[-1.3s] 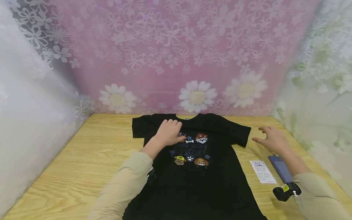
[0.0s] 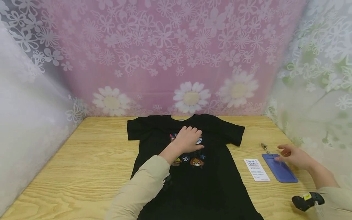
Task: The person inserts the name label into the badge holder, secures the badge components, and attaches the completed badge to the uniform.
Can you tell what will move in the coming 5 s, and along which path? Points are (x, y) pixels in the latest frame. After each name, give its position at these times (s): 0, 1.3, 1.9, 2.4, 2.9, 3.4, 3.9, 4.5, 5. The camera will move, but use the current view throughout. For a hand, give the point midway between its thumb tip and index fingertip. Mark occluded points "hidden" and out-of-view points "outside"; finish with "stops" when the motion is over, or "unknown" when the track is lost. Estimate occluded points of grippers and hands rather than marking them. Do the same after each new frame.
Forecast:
blue badge holder with metal clip: (279, 168) (281, 172) (281, 172) (282, 167) (279, 157) (265, 151) (255, 148) (247, 144) (239, 141)
left hand: (205, 141) (224, 149) (225, 148) (231, 146) (243, 143) (247, 139) (247, 137) (242, 135) (235, 132)
right hand: (278, 153) (279, 163) (283, 163) (283, 155) (279, 143) (267, 137) (257, 135) (251, 132) (244, 130)

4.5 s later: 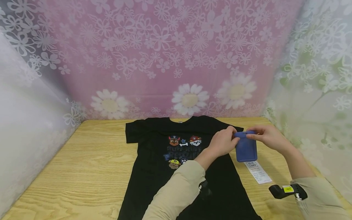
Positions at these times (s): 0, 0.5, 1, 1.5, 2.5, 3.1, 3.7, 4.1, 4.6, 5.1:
blue badge holder with metal clip: (245, 146) (237, 143) (230, 143) (221, 142) (200, 140) (188, 142) (183, 143) stops
left hand: (240, 136) (234, 134) (227, 132) (219, 131) (199, 130) (188, 133) (182, 132) (182, 133) (184, 133) (185, 128)
right hand: (249, 133) (242, 132) (237, 132) (227, 132) (206, 130) (194, 133) (188, 133) stops

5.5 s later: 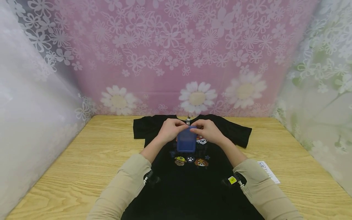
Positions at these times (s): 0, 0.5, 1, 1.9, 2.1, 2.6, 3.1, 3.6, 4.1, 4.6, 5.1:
right hand: (193, 129) (193, 129) (194, 127) (195, 125) (195, 125) (198, 119) (196, 120) (192, 126) stops

